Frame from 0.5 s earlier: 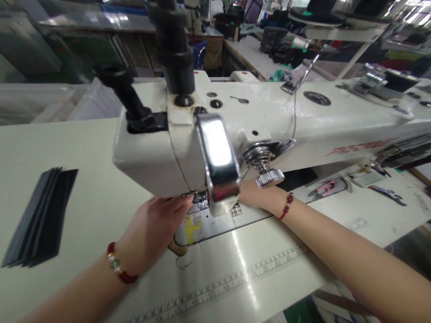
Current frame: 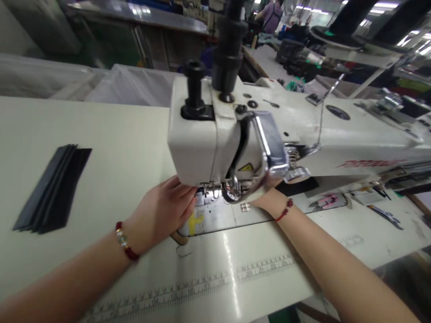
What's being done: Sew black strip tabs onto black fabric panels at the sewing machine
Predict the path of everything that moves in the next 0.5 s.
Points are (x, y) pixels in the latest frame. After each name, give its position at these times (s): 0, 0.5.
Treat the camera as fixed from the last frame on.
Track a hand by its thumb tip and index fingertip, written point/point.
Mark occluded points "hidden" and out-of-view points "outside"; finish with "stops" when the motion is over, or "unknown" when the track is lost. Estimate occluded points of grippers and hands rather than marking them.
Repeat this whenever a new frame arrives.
black fabric panel: (293, 187) (196, 142)
right hand: (230, 180)/(228, 179) (264, 174)/(265, 173)

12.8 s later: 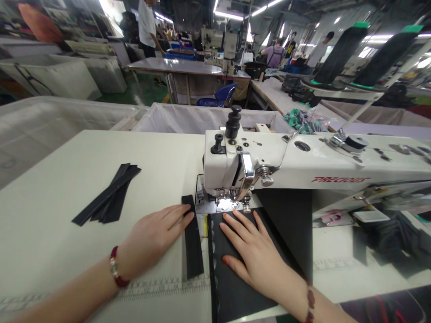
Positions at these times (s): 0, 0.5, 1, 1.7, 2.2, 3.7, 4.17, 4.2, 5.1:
black fabric panel: (264, 251) (265, 246) (262, 242) (262, 242) (256, 242) (255, 233) stops
long black fabric strip: (193, 235) (217, 258) (217, 255) (218, 249) (218, 245) (216, 239) stops
left hand: (179, 229)/(194, 219) (203, 261)/(219, 250) (204, 256)/(218, 245) (207, 252)/(218, 240) (199, 238)/(217, 227) (214, 282)/(219, 258) (211, 288)/(218, 259) (211, 288)/(218, 259) (216, 279)/(219, 259)
right hand: (229, 256)/(221, 228) (237, 253)/(221, 232) (237, 251)/(220, 227) (235, 247)/(220, 224) (229, 234)/(221, 211) (240, 262)/(223, 241) stops

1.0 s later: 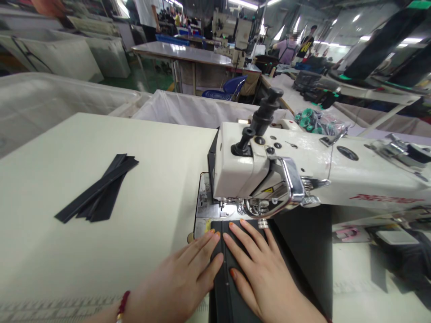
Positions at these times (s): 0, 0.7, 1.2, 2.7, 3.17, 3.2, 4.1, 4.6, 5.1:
black fabric panel: (273, 258) (273, 259) (265, 258) (265, 247) (265, 244) (265, 244) (264, 245) (259, 235) (253, 236)
long black fabric strip: (219, 269) (221, 262) (221, 257) (219, 249) (219, 246) (219, 246) (220, 246) (219, 234) (220, 227)
left hand: (205, 270)/(221, 257) (208, 265)/(221, 251) (199, 246)/(221, 235) (215, 302)/(222, 273) (210, 308)/(220, 274) (210, 308)/(220, 274) (217, 300)/(221, 275) (217, 281)/(221, 258) (212, 258)/(219, 238)
right hand: (242, 264)/(224, 236) (240, 260)/(224, 232) (234, 244)/(226, 217) (244, 278)/(227, 252) stops

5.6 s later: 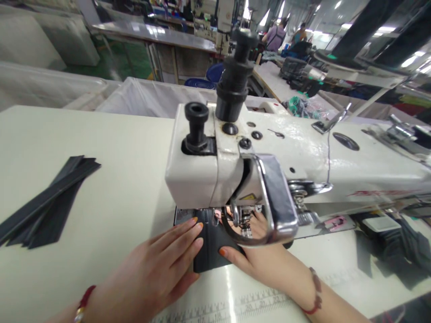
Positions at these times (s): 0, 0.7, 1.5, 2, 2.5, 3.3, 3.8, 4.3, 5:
black fabric panel: (236, 235) (233, 235) (235, 236) (239, 235) (244, 234) (244, 234) (244, 234) (242, 234) (242, 246)
small black folded tab: hidden hidden hidden hidden outside outside outside (218, 228) (212, 217)
left hand: (192, 266)/(201, 243) (192, 256)/(203, 240) (189, 261)/(201, 240) unknown
right hand: (224, 249)/(221, 221) (223, 250)/(221, 226) (221, 247)/(221, 225) (369, 289)/(366, 262) outside unknown

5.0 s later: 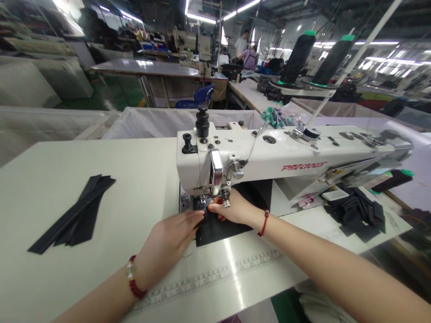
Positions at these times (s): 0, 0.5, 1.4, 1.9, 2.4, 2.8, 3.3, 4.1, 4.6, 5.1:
long black fabric strip: (201, 223) (202, 213) (199, 224) (200, 223) (200, 224) (202, 226) (203, 227) (205, 226) (204, 225) (203, 221)
left hand: (195, 225)/(204, 215) (193, 233)/(206, 225) (190, 210)/(197, 208) (192, 211)/(198, 209) (194, 227)/(204, 219) (206, 240)/(203, 220) (205, 238)/(205, 219) (204, 241)/(205, 220) (205, 240)/(204, 219) (203, 231)/(203, 212)
right hand: (211, 207)/(213, 211) (214, 216)/(209, 216) (212, 206)/(208, 208) (212, 205)/(209, 203) (212, 206)/(213, 211) (215, 206)/(214, 210) (213, 207)/(213, 210) (216, 209)/(218, 215) (219, 207)/(219, 215) (217, 201)/(218, 211)

